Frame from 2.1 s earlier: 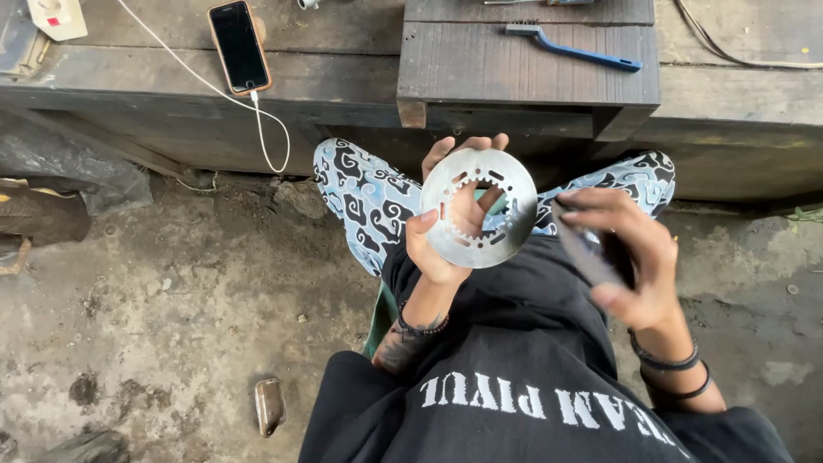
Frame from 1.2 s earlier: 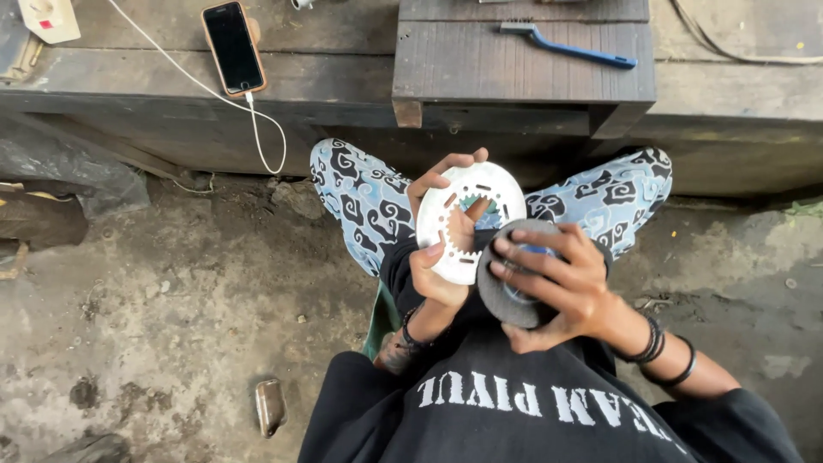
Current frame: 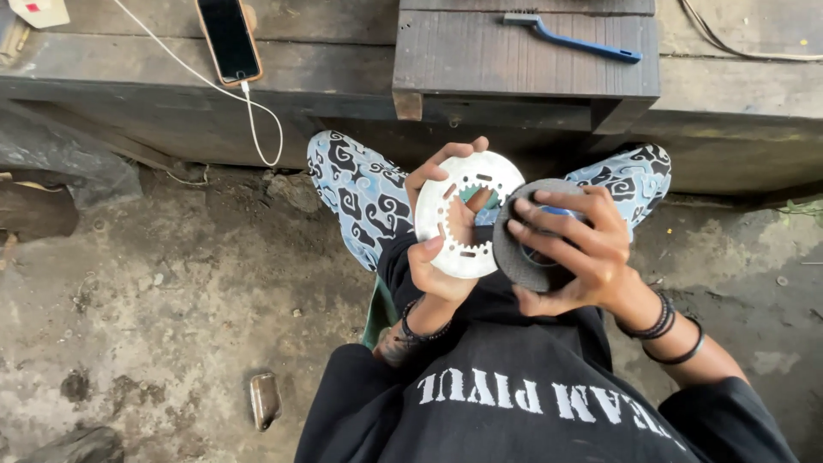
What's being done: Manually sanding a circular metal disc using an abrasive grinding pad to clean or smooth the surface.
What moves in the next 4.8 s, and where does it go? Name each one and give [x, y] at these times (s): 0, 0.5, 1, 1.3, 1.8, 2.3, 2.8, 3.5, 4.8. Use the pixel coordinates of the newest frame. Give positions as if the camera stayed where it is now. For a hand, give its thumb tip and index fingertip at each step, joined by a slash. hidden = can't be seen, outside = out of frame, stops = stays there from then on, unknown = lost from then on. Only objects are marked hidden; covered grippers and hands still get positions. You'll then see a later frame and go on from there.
silver toothed metal disc: [469, 215] [462, 210] [453, 208] [455, 209] [459, 211] [459, 212] [461, 211] [460, 209] [475, 223]
dark gray abrasive grinding pad: [545, 237] [539, 255] [527, 268] [525, 269] [523, 267] [519, 273] [527, 252] [517, 277] [546, 253]
left hand: [439, 238]/[442, 185] [426, 235]/[426, 177] [416, 228]/[417, 172] [417, 220]/[418, 169] [418, 226]/[427, 169] [422, 224]/[430, 171] [423, 228]/[432, 172] [424, 221]/[435, 165] [439, 256]/[460, 191]
right hand: [515, 291]/[510, 236] [516, 309]/[508, 251] [506, 328]/[492, 273] [503, 327]/[492, 273] [498, 324]/[485, 270] [497, 331]/[480, 278] [499, 309]/[491, 246] [496, 332]/[484, 281] [519, 307]/[516, 248]

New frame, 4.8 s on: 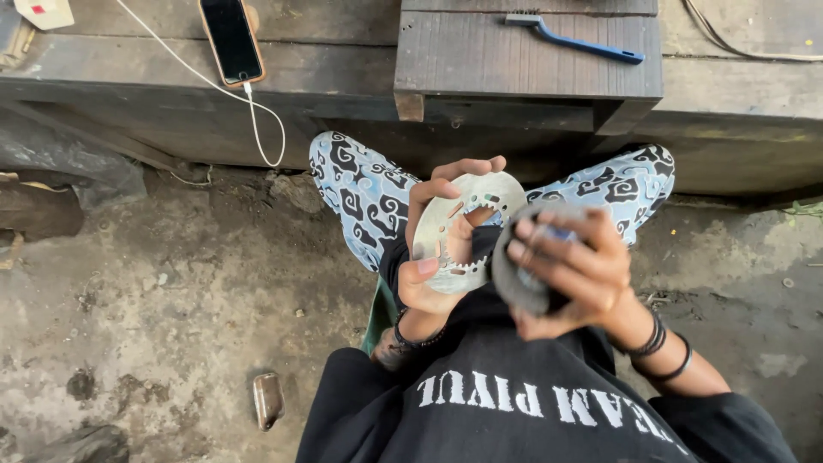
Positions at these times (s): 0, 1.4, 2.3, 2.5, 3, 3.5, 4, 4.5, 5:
silver toothed metal disc: [468, 231] [462, 220] [465, 218] [458, 221] [459, 220] [464, 220] [460, 220] [442, 206] [484, 206]
dark gray abrasive grinding pad: [540, 260] [517, 273] [524, 257] [517, 272] [522, 249] [526, 238] [512, 267] [582, 251] [583, 255]
left hand: [432, 265]/[452, 200] [426, 231]/[437, 179] [432, 229]/[444, 170] [425, 229]/[441, 171] [434, 232]/[446, 172] [436, 226]/[449, 169] [428, 230]/[441, 173] [392, 221]/[394, 159] [419, 173]/[452, 162]
right hand: [515, 315]/[510, 256] [494, 325]/[482, 272] [498, 303]/[497, 247] [494, 322]/[488, 272] [490, 296]/[495, 236] [495, 284]/[501, 226] [485, 320]/[481, 261] [652, 250]/[543, 193] [640, 251]/[532, 204]

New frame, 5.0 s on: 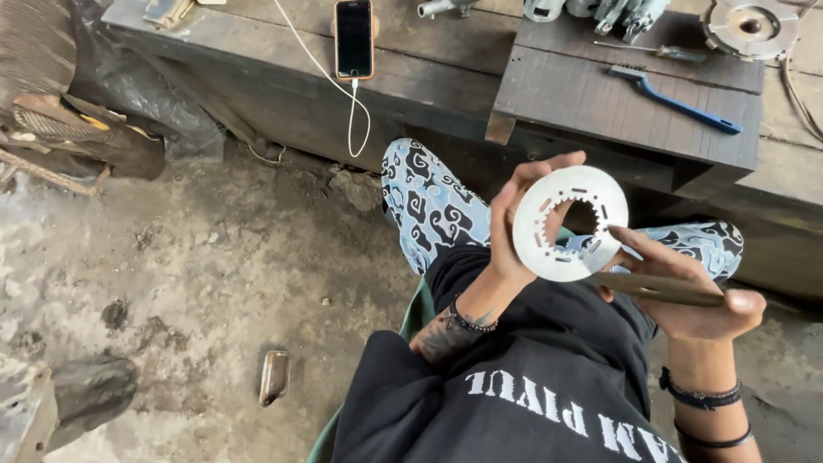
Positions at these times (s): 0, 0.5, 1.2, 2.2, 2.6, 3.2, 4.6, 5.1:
silver toothed metal disc: [570, 224] [585, 226] [569, 234] [561, 234] [564, 232] [562, 236] [548, 225] [538, 222]
dark gray abrasive grinding pad: [661, 289] [695, 285] [619, 283] [596, 306] [611, 283] [608, 278] [603, 304] [588, 286]
left hand: [513, 181]/[550, 177] [538, 196]/[609, 186] [521, 247]/[570, 172] [507, 251]/[552, 177] [508, 247]/[559, 174] [509, 246]/[561, 175] [490, 220]/[551, 163] [480, 222]/[542, 161]
right hand: [726, 295]/[615, 233] [764, 302]/[659, 231] [579, 323]/[596, 257] [563, 353]/[567, 295] [573, 331]/[584, 268] [570, 326]/[582, 265] [569, 351]/[571, 295] [557, 335]/[560, 277]

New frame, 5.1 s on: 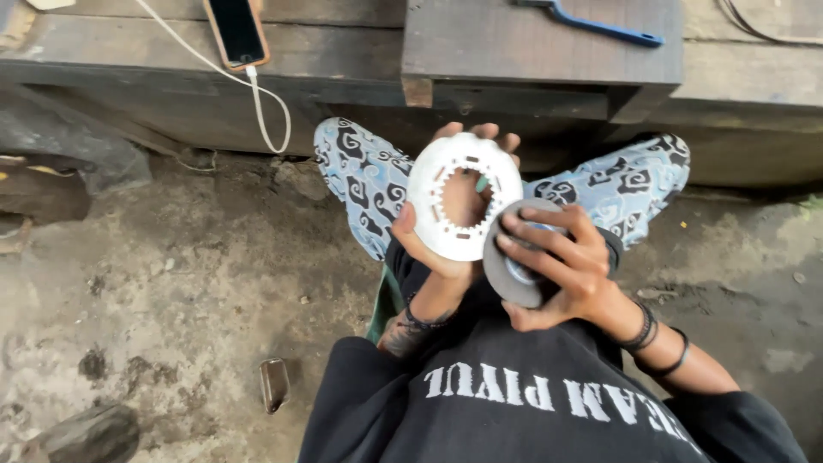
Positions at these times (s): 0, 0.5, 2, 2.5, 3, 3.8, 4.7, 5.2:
silver toothed metal disc: [464, 197] [478, 206] [481, 196] [491, 189] [504, 166] [537, 190] [489, 198] [484, 193]
dark gray abrasive grinding pad: [529, 253] [552, 237] [537, 250] [578, 221] [667, 229] [683, 214] [554, 247] [556, 244]
left hand: [402, 212]/[455, 128] [416, 221]/[479, 139] [419, 210]/[478, 125] [431, 206]/[499, 105] [455, 160]/[488, 99] [507, 169]/[559, 126] [460, 225]/[453, 163] [456, 220]/[452, 154]
right hand: [506, 311]/[500, 249] [519, 292]/[516, 223] [512, 304]/[509, 243] [541, 287]/[550, 200] [766, 253]/[637, 183] [718, 250]/[616, 197] [537, 306]/[527, 240] [533, 295]/[533, 233]

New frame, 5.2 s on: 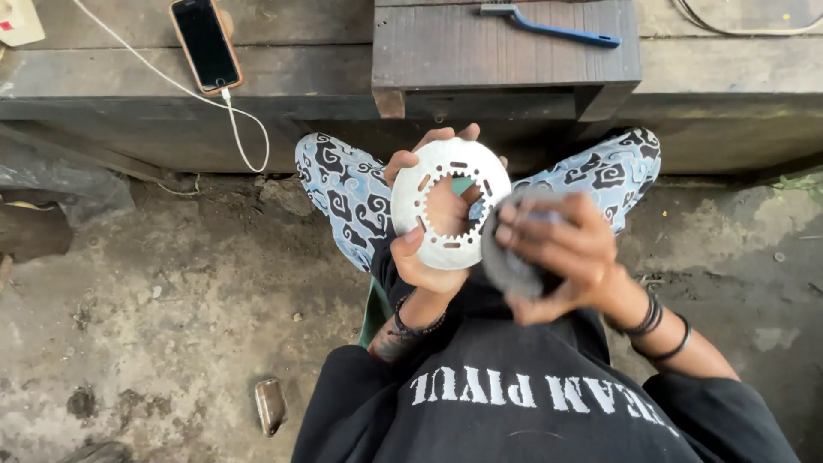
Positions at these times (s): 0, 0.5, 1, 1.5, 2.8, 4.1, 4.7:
silver toothed metal disc: [450, 203] [442, 201] [453, 193] [467, 190] [463, 196] [464, 207] [461, 198]
dark gray abrasive grinding pad: [527, 247] [523, 251] [514, 254] [531, 248] [534, 221] [532, 218] [526, 258]
left hand: [424, 231]/[416, 167] [416, 233]/[402, 172] [422, 218]/[419, 154] [410, 217]/[425, 141] [411, 212]/[426, 150] [416, 223]/[429, 156] [405, 223]/[419, 153]
right hand: [509, 298]/[505, 237] [509, 308]/[498, 245] [497, 308]/[488, 252] [504, 309]/[500, 240] [502, 286]/[499, 211] [498, 282]/[499, 207] [499, 322]/[493, 250]

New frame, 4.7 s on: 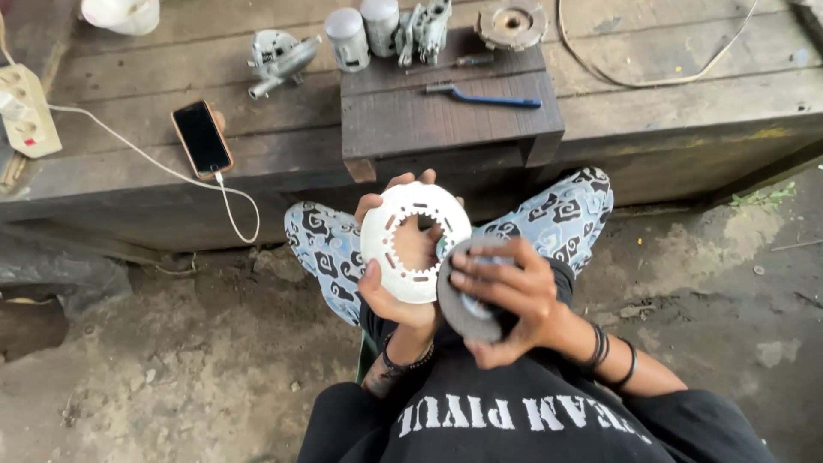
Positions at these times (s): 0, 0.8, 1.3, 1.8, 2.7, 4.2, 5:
silver toothed metal disc: [415, 242] [426, 241] [423, 243] [412, 242] [409, 243] [442, 241] [425, 240]
dark gray abrasive grinding pad: [481, 288] [485, 267] [484, 275] [472, 289] [474, 288] [485, 274] [488, 302]
left hand: [370, 267]/[377, 209] [383, 256]/[393, 204] [380, 265]/[390, 207] [368, 261]/[374, 205] [368, 264]/[371, 209] [417, 252]/[423, 202] [388, 266]/[396, 204]
right hand: [465, 348]/[452, 284] [459, 323]/[453, 256] [466, 332]/[457, 265] [456, 348]/[441, 281] [458, 348]/[445, 285] [461, 323]/[462, 264] [469, 360]/[458, 298]

